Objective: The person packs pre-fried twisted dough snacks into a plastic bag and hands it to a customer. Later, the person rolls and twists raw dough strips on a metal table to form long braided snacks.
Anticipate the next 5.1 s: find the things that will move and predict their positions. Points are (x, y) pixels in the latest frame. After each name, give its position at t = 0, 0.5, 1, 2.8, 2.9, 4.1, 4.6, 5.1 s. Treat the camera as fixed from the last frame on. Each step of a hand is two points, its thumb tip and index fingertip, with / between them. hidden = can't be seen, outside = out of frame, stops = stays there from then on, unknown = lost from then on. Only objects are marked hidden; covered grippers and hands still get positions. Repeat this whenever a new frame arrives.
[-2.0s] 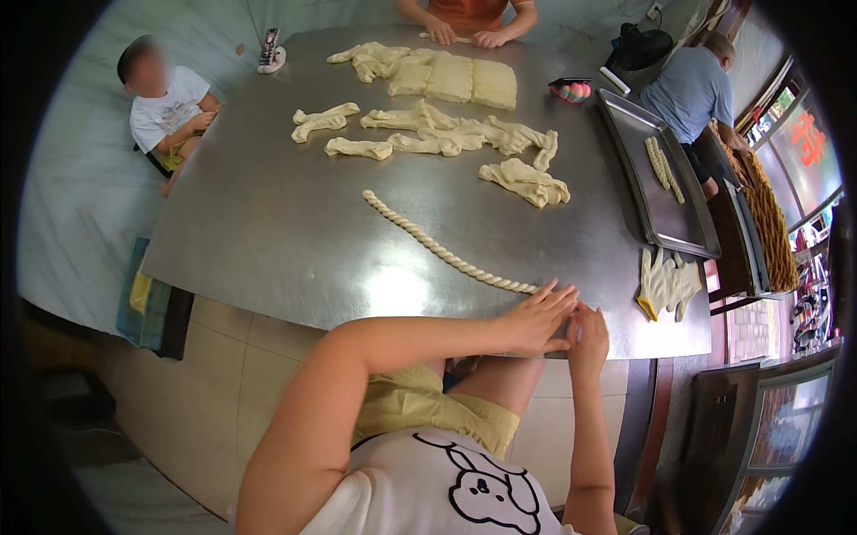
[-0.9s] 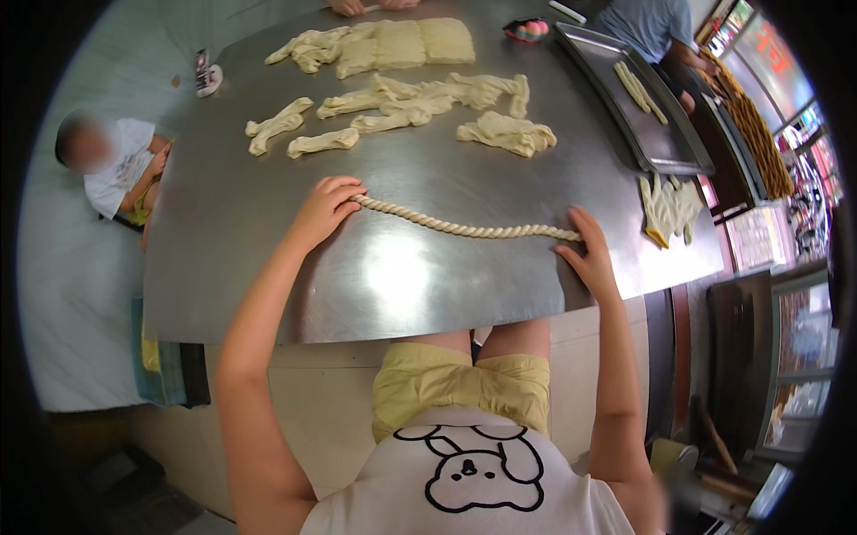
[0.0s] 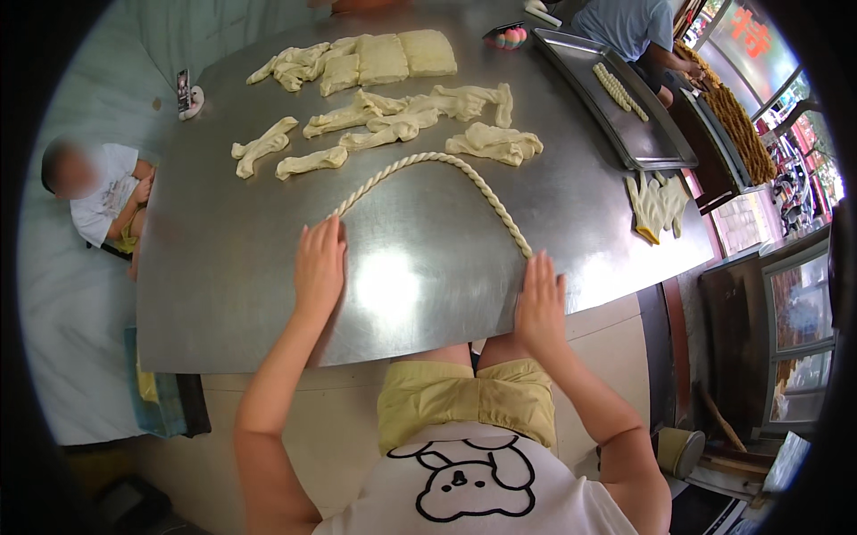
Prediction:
twisted dough rope: (435, 156) (444, 169) (416, 184) (401, 233) (403, 231) (401, 159) (409, 178) (407, 194)
left hand: (337, 229)/(333, 210) (351, 297)/(343, 272) (288, 213)/(288, 209) (348, 248)/(342, 235) (353, 246)/(347, 234) (243, 220)/(236, 216) (346, 327)/(330, 324) (148, 308)/(145, 307)
right hand: (534, 271)/(549, 245) (567, 234)/(572, 218) (569, 232)/(588, 215) (478, 225)/(475, 210) (470, 228)/(468, 213) (591, 191)/(610, 181) (553, 226)/(552, 225) (680, 230)/(685, 231)

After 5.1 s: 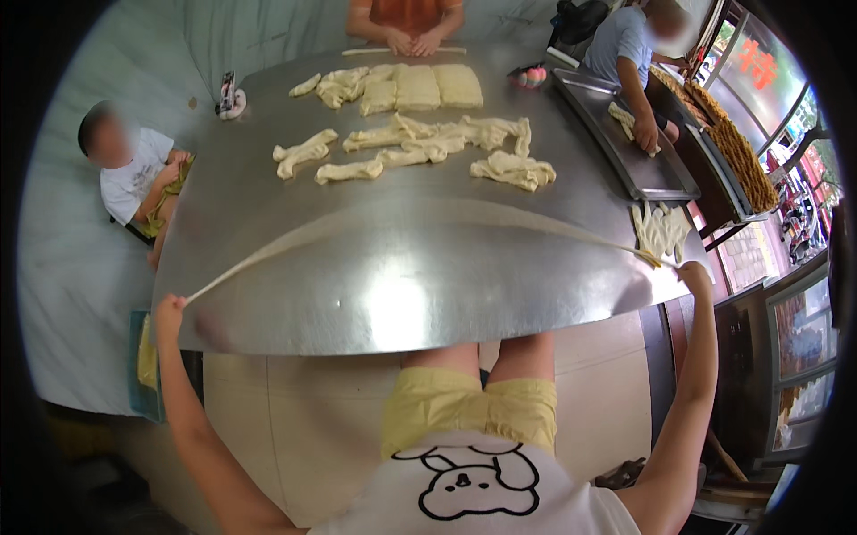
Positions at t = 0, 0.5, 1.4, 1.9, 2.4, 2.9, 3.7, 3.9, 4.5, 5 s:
twisted dough rope: (435, 210) (432, 131) (436, 152) (445, 169) (443, 172) (425, 193) (426, 228) (408, 315) (438, 359) (469, 215)
left hand: (174, 291)/(171, 290) (318, 265)/(314, 262) (298, 264)/(287, 253) (315, 314)/(300, 303) (257, 256)/(249, 251) (240, 282)/(233, 271) (237, 348)/(234, 347) (128, 293)/(130, 292) (191, 273)/(191, 262) (368, 345)/(374, 327)
right hand: (683, 257)/(689, 258) (533, 295)/(546, 272) (583, 287)/(593, 269) (601, 269)/(601, 252) (634, 252)/(651, 245) (617, 269)/(615, 256) (649, 298)/(649, 294) (708, 243)/(708, 243) (726, 207)/(721, 199) (523, 260)/(517, 254)

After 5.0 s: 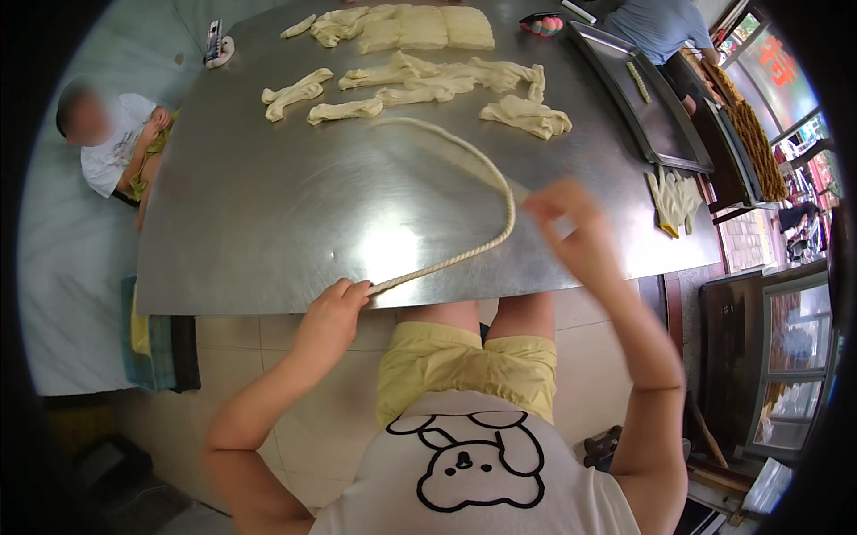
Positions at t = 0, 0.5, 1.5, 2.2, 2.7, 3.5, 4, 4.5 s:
twisted dough rope: (482, 158) (436, 203) (399, 193) (399, 201) (394, 222) (480, 240) (455, 216) (644, 95)
left hand: (362, 301)/(369, 282) (362, 174)/(363, 170) (287, 180)/(290, 174) (284, 215)/(297, 203) (321, 255)/(316, 238) (493, 254)/(507, 217) (456, 142)/(459, 124) (322, 79)/(330, 68)
right hand: (542, 213)/(536, 206) (500, 178)/(502, 175) (518, 242)/(502, 212) (499, 210)/(500, 191) (488, 249)/(487, 234) (492, 253)/(493, 238) (510, 195)/(512, 182) (577, 212)/(583, 190)

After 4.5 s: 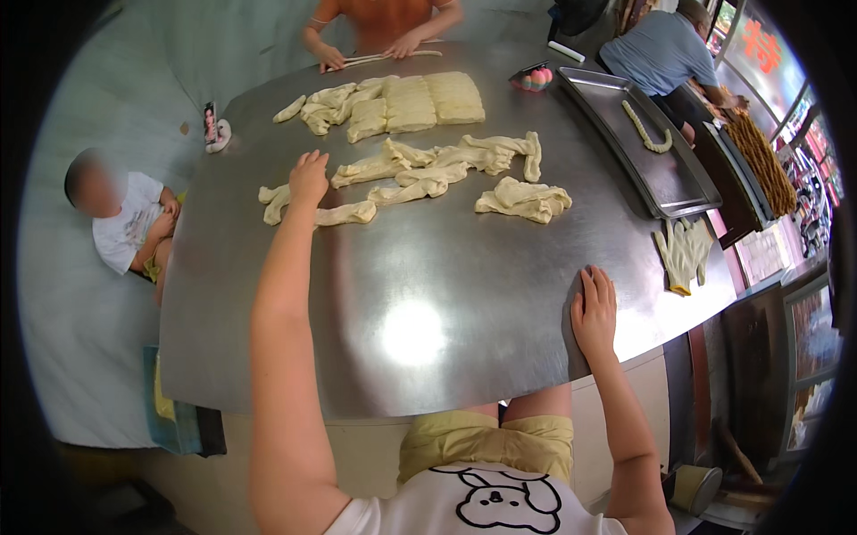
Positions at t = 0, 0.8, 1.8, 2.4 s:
thick raw dough strip: (283, 193) (389, 182) (475, 308) (458, 320)
left hand: (318, 170)/(325, 157) (348, 212)/(352, 189) (481, 295)/(462, 266) (461, 325)/(434, 288)
right hand: (584, 293)/(589, 270) (559, 305)/(572, 275) (441, 326)/(451, 284) (472, 317)/(489, 283)

